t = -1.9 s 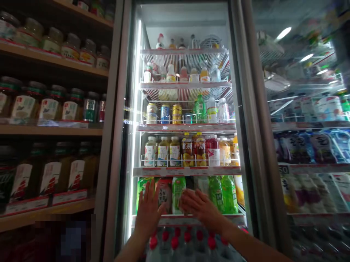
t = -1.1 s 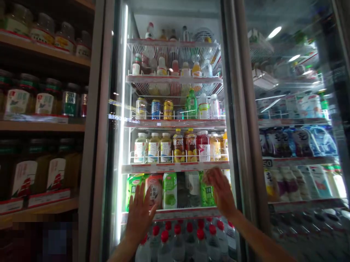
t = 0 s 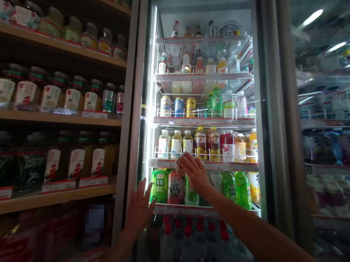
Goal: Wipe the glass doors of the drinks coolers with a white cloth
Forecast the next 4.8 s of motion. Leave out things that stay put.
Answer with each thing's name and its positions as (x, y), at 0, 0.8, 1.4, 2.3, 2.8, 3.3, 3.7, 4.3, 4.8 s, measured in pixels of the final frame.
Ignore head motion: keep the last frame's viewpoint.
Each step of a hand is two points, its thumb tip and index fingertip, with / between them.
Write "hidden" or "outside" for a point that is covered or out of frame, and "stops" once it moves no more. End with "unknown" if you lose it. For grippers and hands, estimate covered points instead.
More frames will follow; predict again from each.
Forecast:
white cloth: (181, 164) (182, 159) (233, 181) (248, 192) (238, 186) (255, 169) (241, 179) (219, 213) (208, 213)
left hand: (152, 199)/(152, 184) (149, 189)/(148, 176) (193, 168)/(192, 154) (209, 193)/(209, 178) (208, 195)/(208, 180) (220, 207)/(221, 192) (214, 215)/(218, 200) (199, 208)/(203, 195) (188, 209)/(192, 196)
right hand: (186, 181)/(178, 173) (187, 174)/(179, 167) (245, 178)/(231, 171) (259, 192)/(247, 179) (250, 195)/(236, 184) (262, 190)/(258, 174) (249, 197)/(241, 182) (229, 212)/(217, 202) (217, 213)/(205, 205)

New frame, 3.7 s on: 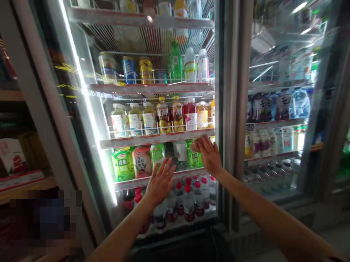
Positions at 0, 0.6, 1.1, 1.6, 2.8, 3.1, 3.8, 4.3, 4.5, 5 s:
white cloth: (197, 145) (177, 176) (167, 179) (157, 148) (113, 164) (115, 185) (160, 141) (185, 107) (192, 120) (199, 96)
left hand: (172, 179)/(175, 166) (158, 178)/(162, 166) (147, 181)/(151, 169) (133, 178)/(131, 164) (95, 186)/(89, 171) (86, 186)/(80, 170) (127, 146)/(121, 130) (140, 132)/(133, 117) (142, 132)/(133, 117) (144, 133)/(132, 117)
right hand: (202, 158)/(196, 148) (186, 174)/(176, 169) (175, 177)/(165, 174) (166, 162)/(156, 155) (123, 174)/(107, 170) (120, 185)/(107, 184) (168, 137)/(156, 132) (192, 119)/(183, 111) (202, 120)/(193, 110) (200, 104)/(198, 92)

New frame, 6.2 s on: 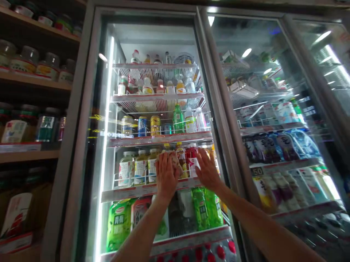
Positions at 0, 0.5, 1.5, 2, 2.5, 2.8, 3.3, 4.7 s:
white cloth: (172, 163) hidden hidden (106, 165) (117, 168) (182, 176) (176, 184) (175, 224)
right hand: (195, 167)/(193, 153) (204, 166)/(204, 153) (204, 166)/(204, 153) (204, 166)/(204, 153) (204, 166)/(204, 154) (205, 167)/(204, 154) (205, 166)/(204, 153) (201, 189)/(204, 174)

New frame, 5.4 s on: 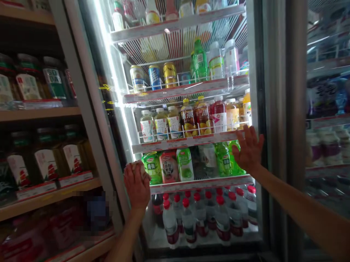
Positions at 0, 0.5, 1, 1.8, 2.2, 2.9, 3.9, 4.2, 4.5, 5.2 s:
white cloth: (141, 171) (167, 158) (182, 147) (194, 172) (194, 176) (143, 176) (160, 151) (158, 149) (188, 150) (152, 137)
left hand: (150, 175)/(144, 164) (176, 163)/(172, 151) (189, 157)/(187, 143) (190, 182)/(197, 171) (193, 186)/(195, 173) (153, 179)/(145, 169) (168, 156)/(159, 144) (166, 155)/(160, 142) (188, 158)/(187, 144) (162, 144)/(154, 131)
right hand: (232, 146)/(237, 130) (232, 146)/(237, 130) (233, 145)/(236, 131) (234, 146)/(236, 131) (233, 148)/(238, 133) (231, 153)/(235, 139) stops

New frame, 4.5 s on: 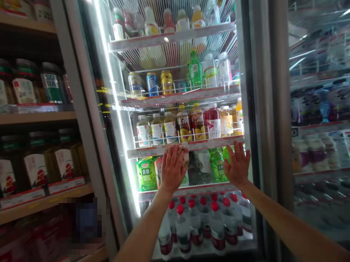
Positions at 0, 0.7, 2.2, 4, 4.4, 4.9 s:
white cloth: (182, 155) (146, 143) (166, 131) (142, 135) (140, 140) (134, 142)
left hand: (182, 163)/(181, 150) (156, 149)/(149, 137) (169, 139)/(163, 126) (157, 142)/(151, 129) (153, 146)/(146, 133) (150, 148)/(143, 135)
right hand: (224, 159)/(228, 145) (224, 158)/(228, 144) (215, 148)/(213, 134) unknown

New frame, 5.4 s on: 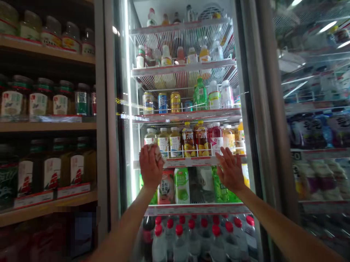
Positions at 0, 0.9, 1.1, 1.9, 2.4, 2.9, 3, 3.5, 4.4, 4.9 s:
white cloth: (155, 153) (191, 147) (179, 145) (206, 145) (230, 136) (251, 152) (253, 153) (226, 156) (243, 172) (224, 174)
left hand: (163, 160)/(159, 148) (191, 157)/(184, 140) (180, 165)/(169, 147) (171, 166)/(160, 150) (173, 170)/(160, 151) (173, 170)/(161, 153) (173, 169)/(161, 153) (176, 183)/(165, 168) stops

